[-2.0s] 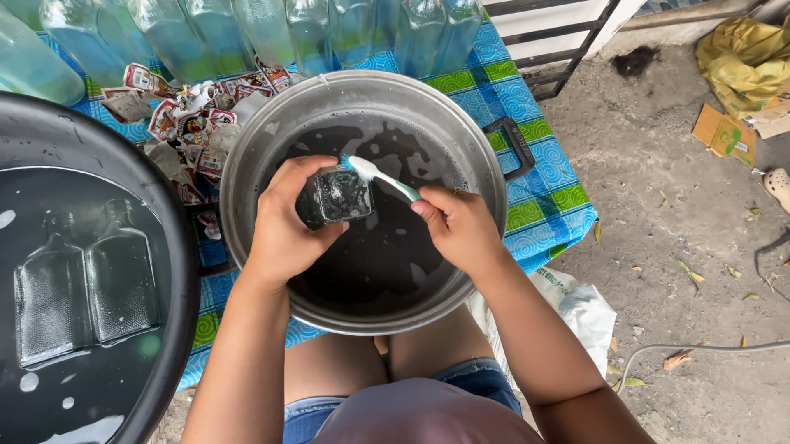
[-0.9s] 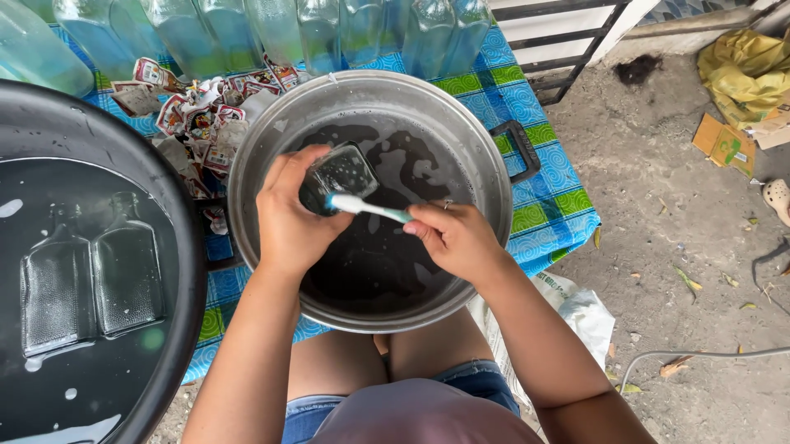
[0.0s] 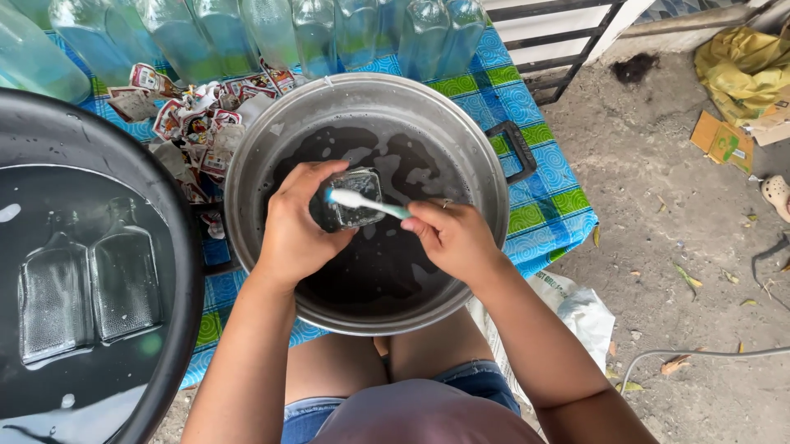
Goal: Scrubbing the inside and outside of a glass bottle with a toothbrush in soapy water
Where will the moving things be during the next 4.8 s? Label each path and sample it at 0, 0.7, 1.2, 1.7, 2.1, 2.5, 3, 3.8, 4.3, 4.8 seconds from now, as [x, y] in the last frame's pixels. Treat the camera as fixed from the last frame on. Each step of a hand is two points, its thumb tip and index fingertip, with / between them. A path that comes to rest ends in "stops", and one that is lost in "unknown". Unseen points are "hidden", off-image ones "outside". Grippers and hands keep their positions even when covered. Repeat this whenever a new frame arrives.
clear flat glass bottle: [348, 199] [344, 200] [346, 203] [345, 205] [332, 194] [335, 202] [336, 198] [335, 225] [338, 215] [336, 213]
white and teal toothbrush: [377, 206] [390, 189] [383, 194] [377, 219] [383, 213] [388, 196] [387, 193] [398, 185] [362, 223] [391, 211]
left hand: [354, 223]/[348, 165] [352, 225]/[347, 165] [351, 229]/[354, 169] [348, 233]/[354, 174] [341, 225]/[333, 164] [341, 234]/[341, 174] [346, 227]/[337, 168] [337, 257]/[317, 201] [346, 250]/[311, 205] [346, 247]/[310, 202]
right hand: [407, 217]/[408, 210] [415, 212]/[416, 206] [408, 218]/[410, 208] [407, 227]/[405, 220] [412, 222]/[416, 215] [410, 219]/[416, 211] [413, 216]/[418, 206] [417, 229]/[409, 194] [395, 254]/[378, 221] [405, 246]/[392, 214]

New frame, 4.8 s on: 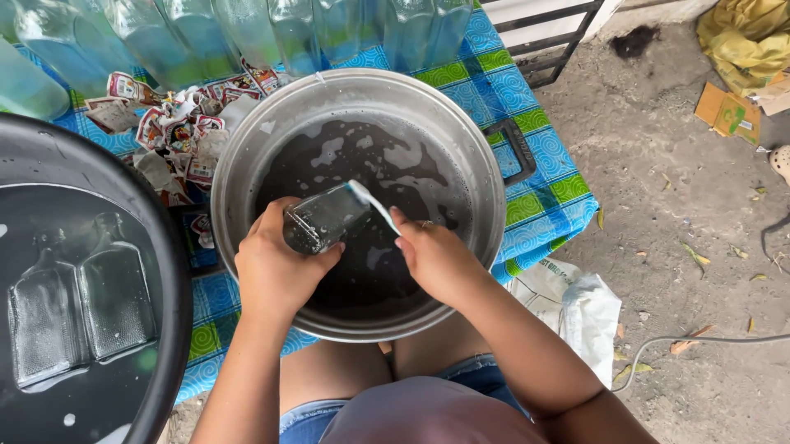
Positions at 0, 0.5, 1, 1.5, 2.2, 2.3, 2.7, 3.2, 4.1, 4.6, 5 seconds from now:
white and teal toothbrush: [383, 212] [341, 232] [378, 212] [343, 239] [363, 227] [351, 245] [376, 225] [340, 233] [348, 239] [396, 209] [354, 228]
left hand: [338, 253]/[298, 208] [336, 253]/[303, 203] [327, 253]/[300, 200] [331, 243]/[291, 203] [332, 243]/[289, 189] [332, 254]/[286, 192] [321, 255]/[293, 200] [333, 251]/[299, 198] [323, 246]/[280, 192] [319, 250]/[293, 193] [333, 232]/[290, 192]
right hand: [400, 247]/[384, 215] [376, 268]/[358, 232] [393, 256]/[388, 220] [381, 277]/[372, 236] [395, 272]/[387, 230] [392, 284]/[380, 245] [397, 270]/[386, 234] [372, 272]/[363, 234] [378, 278]/[374, 256] [411, 251]/[412, 226] [383, 274]/[374, 233]

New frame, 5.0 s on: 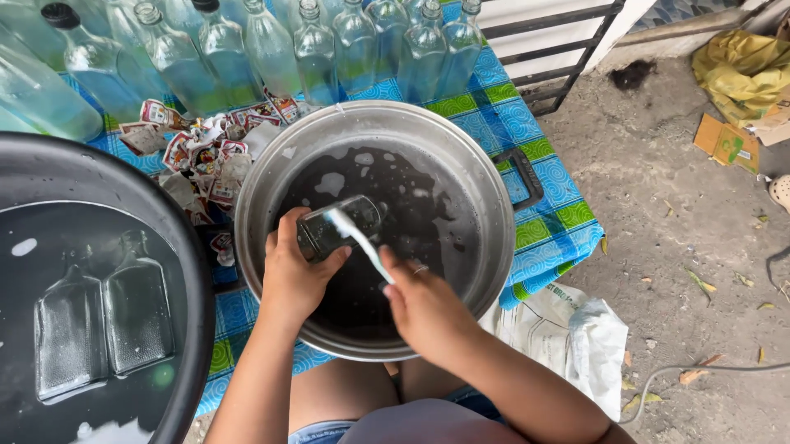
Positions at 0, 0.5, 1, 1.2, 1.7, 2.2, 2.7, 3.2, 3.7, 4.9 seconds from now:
white and teal toothbrush: [364, 243] [372, 227] [426, 217] [405, 215] [359, 252] [389, 222] [418, 227] [383, 231] [350, 244] [391, 230]
left hand: [343, 246]/[303, 208] [345, 248]/[305, 207] [344, 256]/[316, 208] [335, 256]/[319, 210] [332, 268]/[308, 216] [329, 266]/[311, 213] [345, 238]/[312, 207] [335, 264]/[298, 211] [334, 261]/[307, 206] [341, 273]/[307, 209]
right hand: [391, 288]/[383, 248] [383, 281]/[383, 239] [431, 254]/[441, 228] [422, 260]/[424, 228] [397, 291]/[386, 255] [406, 266]/[403, 234] [429, 263]/[433, 238] [400, 281]/[392, 248] [384, 284]/[373, 248] [412, 274]/[403, 245]

